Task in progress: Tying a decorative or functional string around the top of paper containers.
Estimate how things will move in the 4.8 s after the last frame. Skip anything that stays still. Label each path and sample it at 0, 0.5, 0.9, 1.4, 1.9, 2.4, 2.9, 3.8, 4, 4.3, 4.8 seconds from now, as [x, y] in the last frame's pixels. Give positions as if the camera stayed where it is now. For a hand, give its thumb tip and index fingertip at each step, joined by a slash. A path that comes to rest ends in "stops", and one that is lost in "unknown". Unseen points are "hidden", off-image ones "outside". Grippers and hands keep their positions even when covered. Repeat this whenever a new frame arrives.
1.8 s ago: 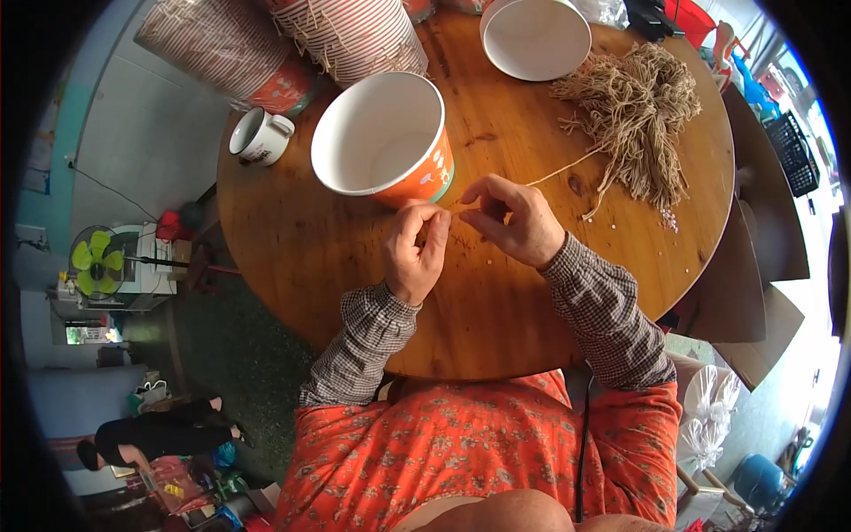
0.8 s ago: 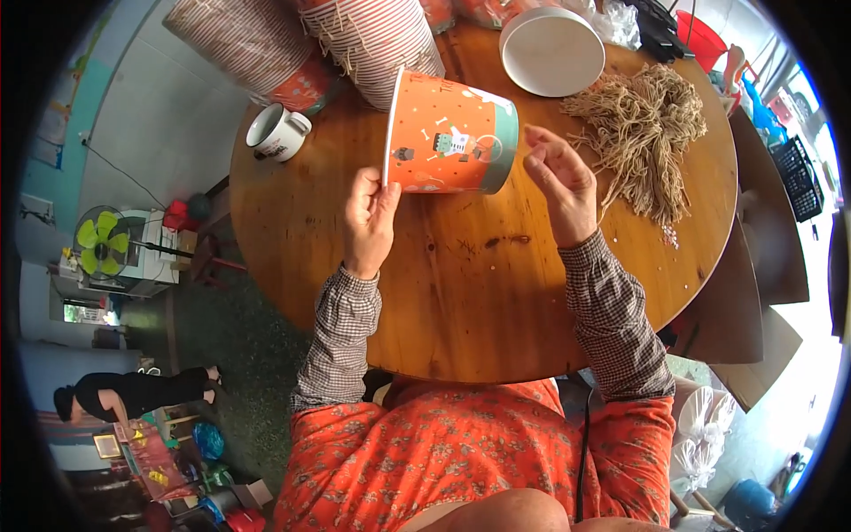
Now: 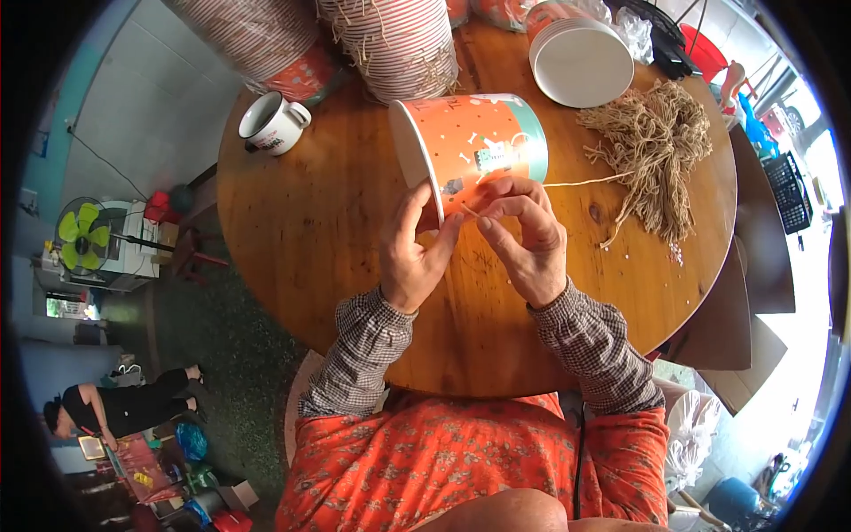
orange paper bucket: [468, 150] [464, 151] [458, 155] [444, 151] [454, 102] [552, 166] [551, 144] [515, 161] stops
piece of tan twine: [565, 184] [567, 185] [566, 185] [567, 203] [506, 187] [565, 145] [594, 223] [592, 244] [588, 234] [585, 223] [585, 232]
left hand: [455, 218]/[436, 178] [463, 220]/[443, 182] [466, 236]/[471, 214] [457, 232]/[460, 222] [459, 125]/[469, 123] [547, 121]/[548, 122] [586, 203]/[586, 203] [570, 233]/[566, 226] [565, 213]/[555, 219] [579, 196]/[581, 201] [577, 210]/[580, 212]
right hand: [478, 224]/[487, 216] [479, 226]/[487, 220] [482, 223]/[490, 213] [474, 219]/[489, 215] [512, 193]/[517, 178] [589, 161]/[592, 141] [612, 169]/[618, 153] [611, 225]/[614, 224] [622, 226]/[628, 222] [602, 237]/[609, 225] [595, 209]/[584, 196]

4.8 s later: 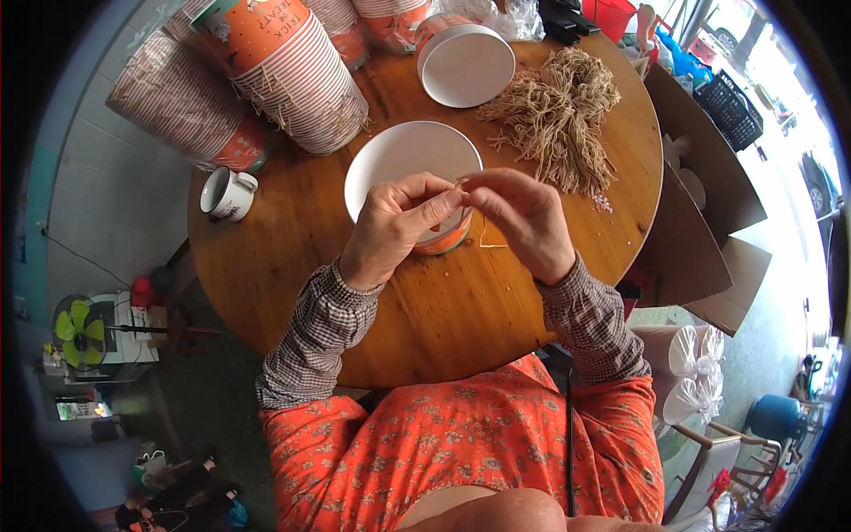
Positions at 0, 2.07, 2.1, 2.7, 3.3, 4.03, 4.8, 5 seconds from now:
orange paper bucket: [414, 173] [413, 189] [415, 189] [413, 187] [415, 188] [415, 201] [402, 182] [402, 182]
piece of tan twine: [472, 213] [471, 212] [475, 206] [479, 216] [480, 213] [465, 210] [462, 200] [444, 230]
left hand: [456, 198]/[465, 198] [456, 218]/[459, 211] [456, 219]/[457, 212] [452, 220]/[455, 205] [462, 226]/[460, 221] [379, 258]/[383, 252] [463, 286]/[471, 295] [470, 292]/[466, 294]
right hand: [474, 192]/[465, 185] [486, 197]/[483, 185] [490, 193]/[487, 183] [496, 187]/[487, 203] [499, 192]/[499, 180] [600, 136]/[591, 125] [526, 208]/[522, 195] [511, 258]/[496, 245]

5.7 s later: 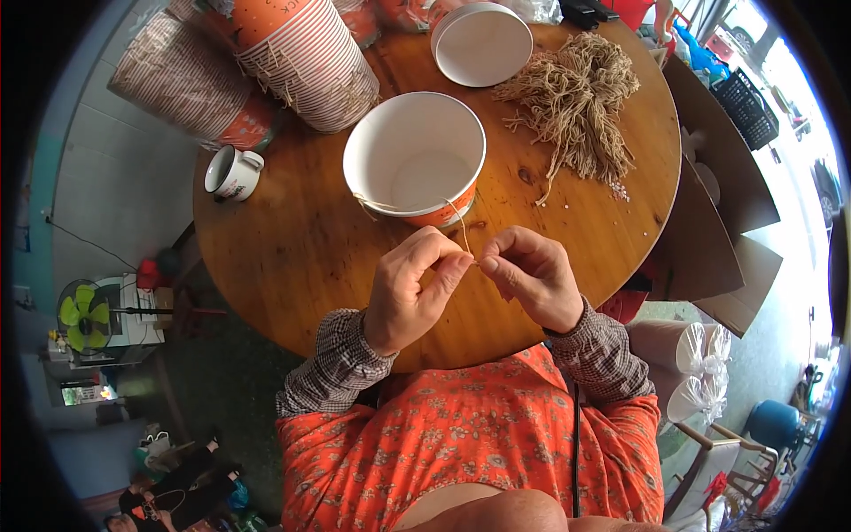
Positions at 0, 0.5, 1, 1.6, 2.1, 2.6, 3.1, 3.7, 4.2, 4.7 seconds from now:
orange paper bucket: [415, 160] [415, 160] [391, 174] [385, 184] [386, 179] [383, 184] [379, 184] stops
piece of tan twine: [452, 207] [440, 205] [428, 121] [422, 157] [390, 193] [397, 197] [421, 203] [431, 163] stops
left hand: [468, 256]/[456, 265] [482, 244]/[473, 223] [353, 233]/[364, 219] [374, 227]/[376, 203] [376, 233]/[385, 206] [404, 231]/[404, 206] [405, 237]/[418, 208] [406, 231]/[404, 224] [407, 229]/[402, 224] [429, 267]/[423, 255]
right hand: [486, 262]/[483, 260] [535, 143]/[529, 141] [557, 94]/[548, 93] [432, 276]/[430, 271] [412, 281]/[410, 271] [420, 283]/[420, 274] [456, 281]/[456, 274] [460, 220]/[455, 219] [451, 219]/[448, 215] [442, 212]/[442, 207]

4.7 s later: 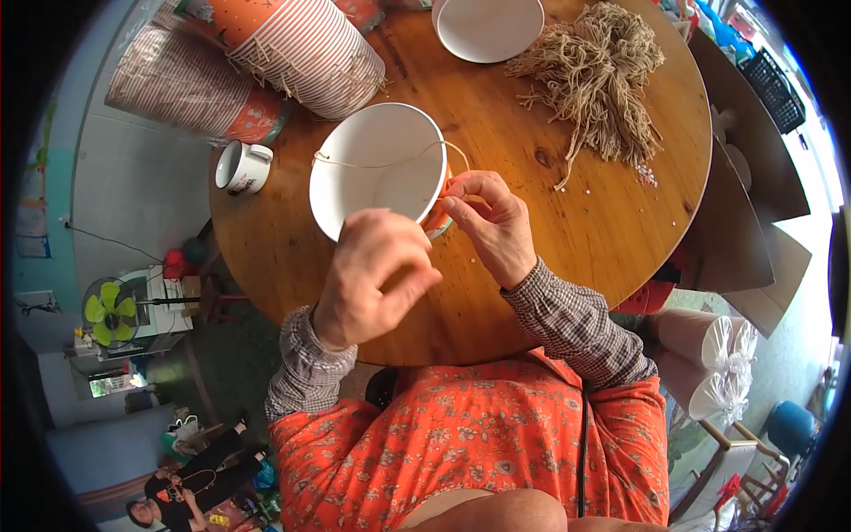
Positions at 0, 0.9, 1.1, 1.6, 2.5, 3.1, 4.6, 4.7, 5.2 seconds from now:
orange paper bucket: [382, 172] [388, 183] [388, 192] [385, 187] [392, 172] [377, 182] [394, 197] [394, 194] [403, 190]
piece of tan twine: [428, 148] [434, 118] [391, 174] [401, 168] [419, 195] [381, 176] [414, 175] [414, 172] [409, 168]
left hand: [429, 265]/[421, 254] [410, 208]/[421, 216] [416, 218]/[426, 226] [395, 216]/[401, 210] [416, 212]/[427, 212] [393, 216]/[401, 221] [389, 240]/[388, 227] [388, 241]/[387, 229] [376, 246]/[392, 251]
right hand: [447, 202]/[449, 196] [486, 173]/[472, 142] [480, 196]/[469, 176] [443, 244]/[429, 222] [449, 227]/[446, 208] [462, 231]/[463, 223] [410, 241]/[411, 231] stops

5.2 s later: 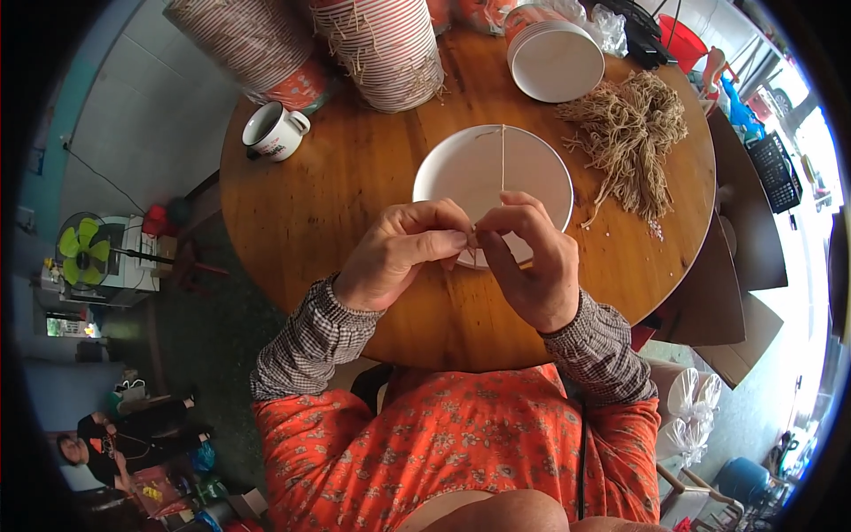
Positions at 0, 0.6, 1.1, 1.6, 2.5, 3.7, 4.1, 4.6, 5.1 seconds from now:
orange paper bucket: [493, 190] [495, 189] [512, 193] [519, 207] [515, 224] outside outside outside outside
piece of tan twine: [504, 173] [518, 175] [523, 194] [552, 187] [538, 242] hidden hidden hidden hidden
left hand: [455, 235]/[468, 243] [480, 237]/[481, 228] [474, 242]/[480, 230] [486, 234]/[493, 221] [479, 281]/[478, 272] outside outside outside [478, 86]/[483, 63]
right hand: [488, 237]/[489, 226] [495, 233]/[492, 218] [518, 205]/[519, 202] [523, 240]/[524, 225] [577, 233]/[578, 216] [565, 165]/[555, 156] [536, 182]/[528, 176] [530, 194]/[524, 188] [587, 58]/[593, 46]

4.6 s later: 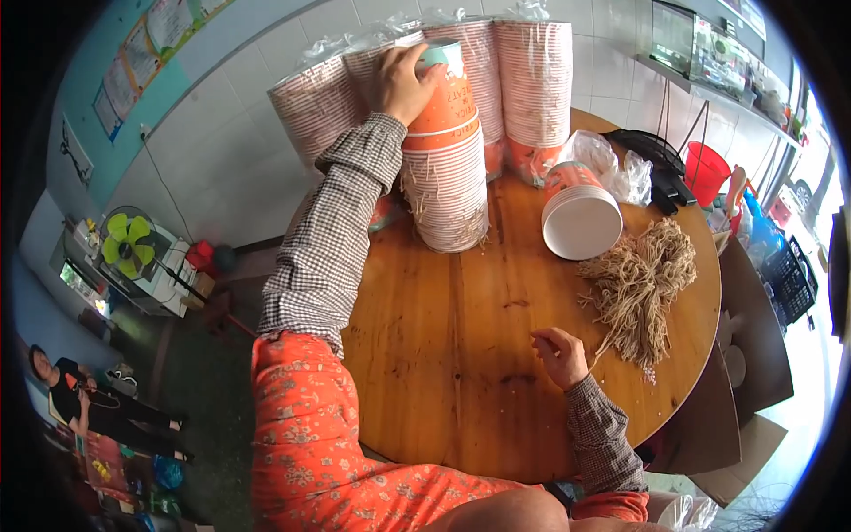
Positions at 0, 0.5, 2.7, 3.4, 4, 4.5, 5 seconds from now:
orange paper bucket: [436, 88] [423, 107] [423, 107] [423, 107] [423, 107] hidden hidden
short stack of nested paper buckets: [580, 213] [574, 210] [562, 212] stops
piece of tan twine: hidden hidden hidden hidden hidden [569, 305] [527, 324]
left hand: [435, 69]/[422, 47] [509, 245]/[515, 226] [401, 322]/[385, 295] [482, 378]/[490, 363] [505, 376]/[516, 366] [480, 337]/[488, 343] [471, 340]/[464, 350]
right hand: [539, 342]/[535, 336] [604, 217]/[609, 206] [593, 324]/[594, 321] [585, 308]/[587, 302] [591, 295]/[597, 294] [524, 323]/[523, 322] [476, 354]/[475, 343]

